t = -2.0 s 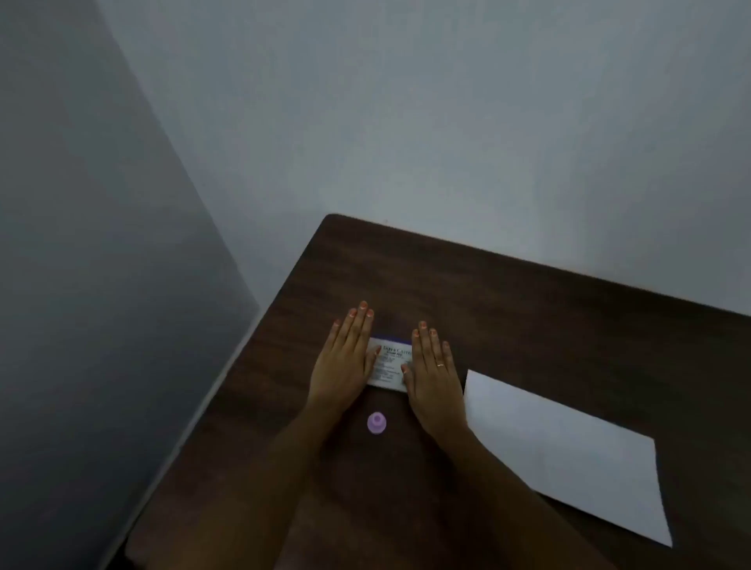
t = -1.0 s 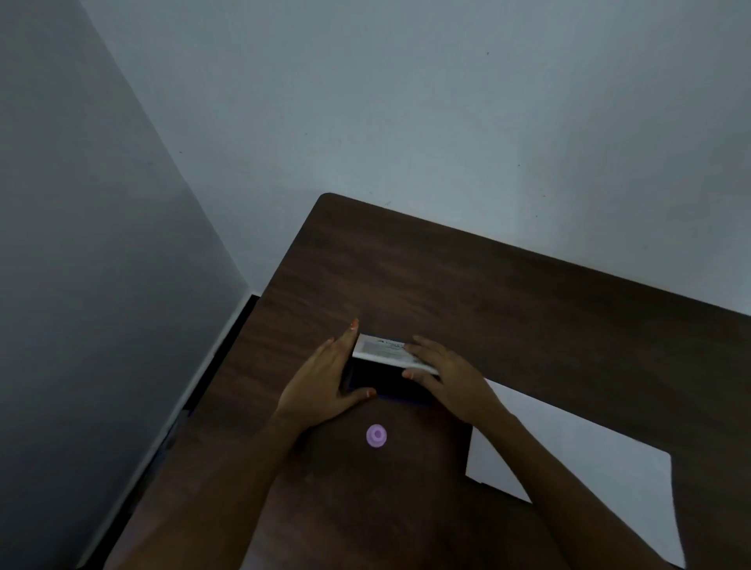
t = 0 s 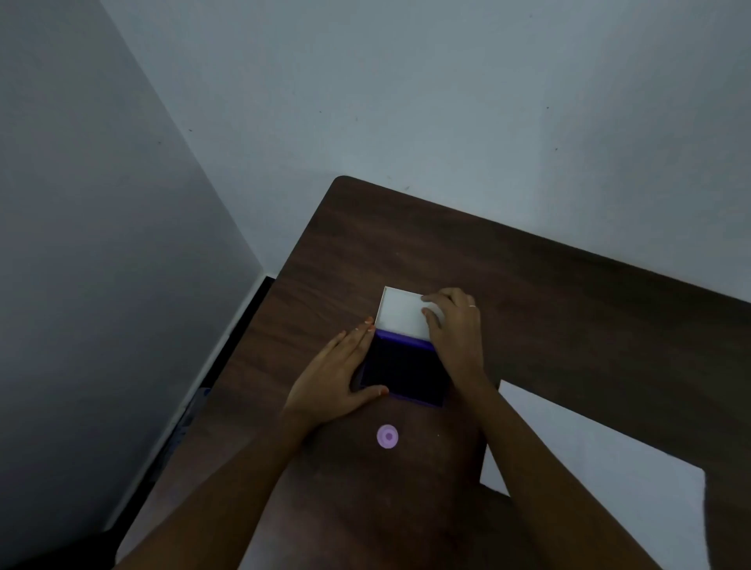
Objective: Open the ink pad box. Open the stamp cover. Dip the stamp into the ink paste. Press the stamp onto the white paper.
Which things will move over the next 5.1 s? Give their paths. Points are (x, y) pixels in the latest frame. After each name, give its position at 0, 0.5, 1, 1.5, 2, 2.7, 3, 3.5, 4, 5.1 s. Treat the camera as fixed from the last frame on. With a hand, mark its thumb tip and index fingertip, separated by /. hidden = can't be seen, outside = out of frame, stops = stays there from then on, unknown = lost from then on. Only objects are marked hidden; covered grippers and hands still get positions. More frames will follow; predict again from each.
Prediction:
white hinged ink pad box lid: (411, 315) (422, 329) stops
small pink stamp: (387, 436) (392, 446) (408, 456) (438, 443) (454, 400) (400, 366) (400, 367) (426, 357) (478, 390) outside
round yellow smiley stamp cover: hidden hidden (393, 470) (394, 452) stops
left hand: (387, 384)/(373, 323) (358, 404)/(363, 375) (404, 491)/(412, 458) (402, 470)/(399, 446) (393, 439)/(384, 413) (383, 409)/(366, 354) (383, 409)/(367, 354) (384, 409)/(368, 353) (372, 373)/(360, 343) (715, 557)/(701, 476)
right hand: (431, 311)/(430, 301) (374, 462)/(382, 423) (394, 466)/(391, 455) (443, 458)/(435, 444) (455, 404)/(453, 393) (396, 365)/(400, 357) (395, 366)/(399, 358) (425, 357)/(428, 350) (481, 394)/(473, 385) outside

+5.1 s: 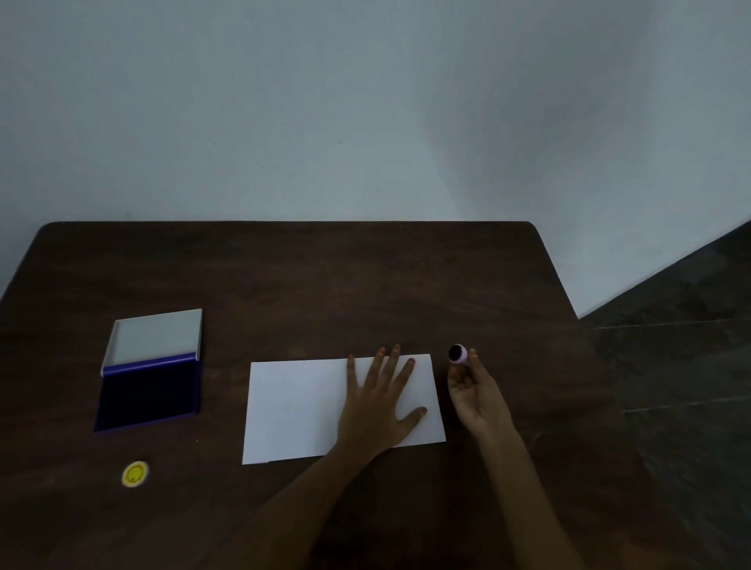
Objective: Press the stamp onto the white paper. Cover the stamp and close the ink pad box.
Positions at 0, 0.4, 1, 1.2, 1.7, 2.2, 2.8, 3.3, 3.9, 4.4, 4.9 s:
small pink stamp: (459, 354) (431, 358) (425, 359) (424, 359) (423, 360) (423, 359) (479, 347) (472, 347) (363, 361) (190, 421) (143, 438)
round yellow smiley stamp cover: (135, 474) (135, 474) (135, 474) (135, 474) (135, 474) (135, 474) (135, 474) (135, 474) (135, 474) (126, 470) (116, 466)
left hand: (426, 408)/(411, 355) (428, 408)/(404, 352) (429, 408)/(405, 352) (428, 409)/(404, 352) (429, 409)/(405, 354) (428, 408)/(404, 353) (427, 406)/(404, 351) (426, 407)/(405, 350) (310, 390)/(306, 358) (155, 458)/(146, 423) (109, 456)/(118, 444)
right hand: (467, 355)/(464, 351) (425, 356)/(432, 353) (418, 361)/(425, 357) (419, 362)/(424, 357) (419, 361)/(423, 358) (414, 362)/(421, 359) (484, 343)/(479, 345) (476, 345)/(470, 348) (371, 367)/(368, 358) (188, 423)/(192, 410) (135, 442)/(152, 425)

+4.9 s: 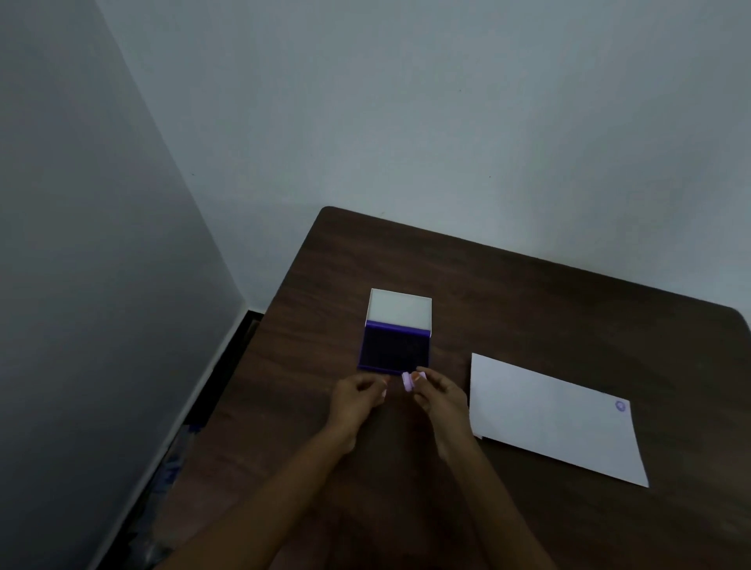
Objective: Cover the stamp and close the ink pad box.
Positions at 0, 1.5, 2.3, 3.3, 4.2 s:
white hinged ink pad box lid: (400, 309) (400, 309) (399, 314) (404, 310) (397, 347)
small pink stamp: (413, 380) (393, 390) stops
left hand: (383, 384)/(387, 378) (342, 347)/(349, 341) (367, 299)/(364, 292) (370, 302)/(371, 287) (351, 378)/(360, 352)
right hand: (406, 380)/(412, 373) (385, 389)/(386, 382) (434, 301)/(441, 298) (440, 308)/(441, 295) (426, 397)/(423, 366)

